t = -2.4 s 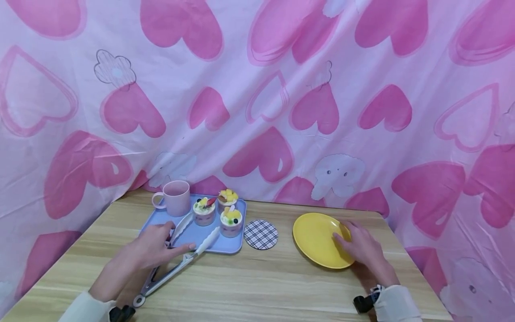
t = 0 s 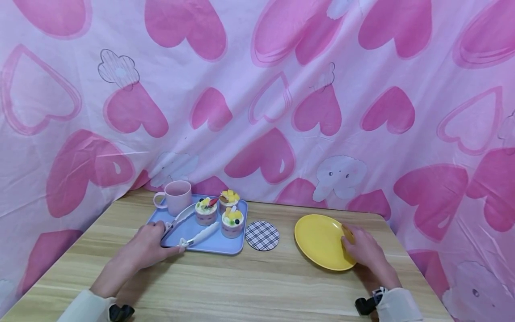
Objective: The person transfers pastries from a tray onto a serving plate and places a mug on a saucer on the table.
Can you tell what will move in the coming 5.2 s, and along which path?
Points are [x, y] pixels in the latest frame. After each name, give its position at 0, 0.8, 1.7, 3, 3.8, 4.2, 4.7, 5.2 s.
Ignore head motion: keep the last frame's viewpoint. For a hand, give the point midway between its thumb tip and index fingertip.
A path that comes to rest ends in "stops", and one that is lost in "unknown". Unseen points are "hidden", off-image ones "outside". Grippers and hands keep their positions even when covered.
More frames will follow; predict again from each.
metal tongs with white tips: [183, 243] [185, 237] [184, 232] [184, 226] [186, 220] [187, 218] [190, 216] [196, 215]
cupcake with strawberry topping: [206, 211] [206, 211] [206, 211] [207, 206] [207, 198] [209, 196] [212, 194] [218, 193]
left hand: [172, 244] [176, 236] [176, 232] [175, 226] [176, 222] [178, 222] [182, 220] [188, 218]

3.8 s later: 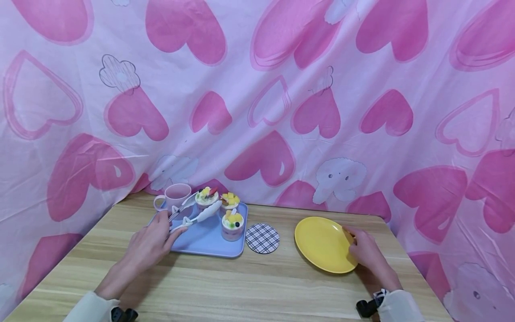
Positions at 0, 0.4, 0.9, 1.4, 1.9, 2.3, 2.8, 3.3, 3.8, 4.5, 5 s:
metal tongs with white tips: [186, 223] [187, 221] [190, 219] [196, 218] [202, 217] [212, 216] [225, 219] [235, 220] [244, 221] [253, 223] [261, 225]
cupcake with strawberry topping: [208, 200] [209, 199] [212, 197] [218, 196] [224, 196] [233, 196] [247, 200] [256, 202] [265, 202] [272, 207] [279, 210]
left hand: [176, 225] [179, 224] [182, 223] [188, 221] [194, 221] [204, 219] [217, 221] [227, 220] [237, 222] [245, 224] [253, 227]

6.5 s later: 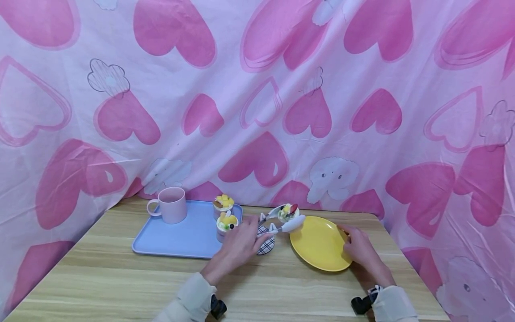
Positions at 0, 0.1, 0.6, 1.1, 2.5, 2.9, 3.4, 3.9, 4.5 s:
metal tongs with white tips: [272, 230] [274, 230] [281, 228] [287, 231] [302, 239] [303, 239] [299, 238] [293, 239] [283, 238]
cupcake with strawberry topping: [288, 216] [289, 216] [295, 216] [301, 219] [316, 225] stops
left hand: [266, 232] [267, 231] [275, 231] [282, 233] [296, 234] [295, 236] [292, 233] [287, 235] [278, 235]

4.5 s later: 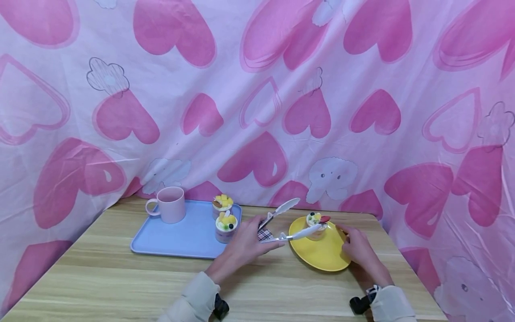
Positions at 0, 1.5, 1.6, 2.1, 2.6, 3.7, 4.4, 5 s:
metal tongs with white tips: [282, 238] [255, 242] [252, 242] [234, 243] [220, 240] [209, 242] [207, 245] [206, 244]
left hand: [278, 235] [248, 238] [245, 239] [226, 239] [211, 236] [201, 237] [199, 242] [198, 244]

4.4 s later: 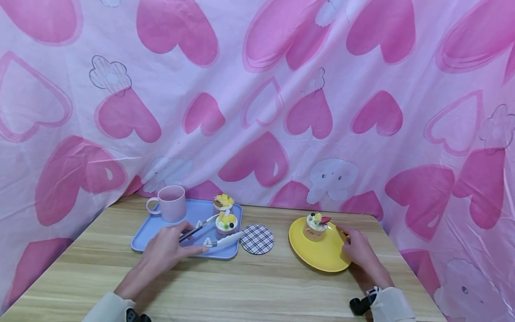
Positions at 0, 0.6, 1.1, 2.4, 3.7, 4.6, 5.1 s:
metal tongs with white tips: [208, 244] [206, 243] [207, 242] [219, 240] [237, 243] [251, 243] [256, 243]
cupcake with yellow fruit and blueberry topping: [227, 227] [227, 226] [228, 225] [238, 222] [257, 227] [269, 227] [275, 229]
left hand: [200, 241] [198, 243] [199, 243] [211, 240] [231, 242] [244, 242] [250, 242]

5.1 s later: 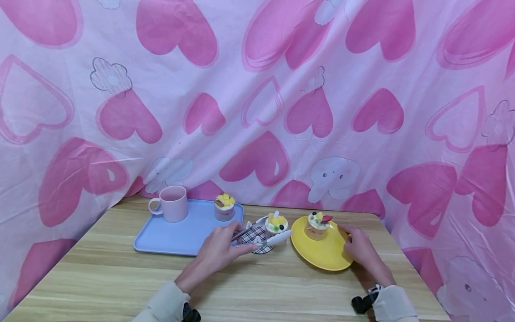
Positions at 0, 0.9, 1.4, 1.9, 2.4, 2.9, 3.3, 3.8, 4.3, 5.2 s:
metal tongs with white tips: [257, 242] [269, 243] [278, 244] [284, 246] [292, 248] [288, 251] [275, 252] [277, 254] [278, 255] [259, 249]
cupcake with yellow fruit and blueberry topping: [276, 228] [287, 230] [294, 232] [303, 234] [311, 237] [314, 238] [314, 239] [326, 245] stops
left hand: [251, 241] [263, 241] [271, 242] [278, 246] [285, 249] [282, 250] [270, 249] [273, 255] [271, 248] [253, 244]

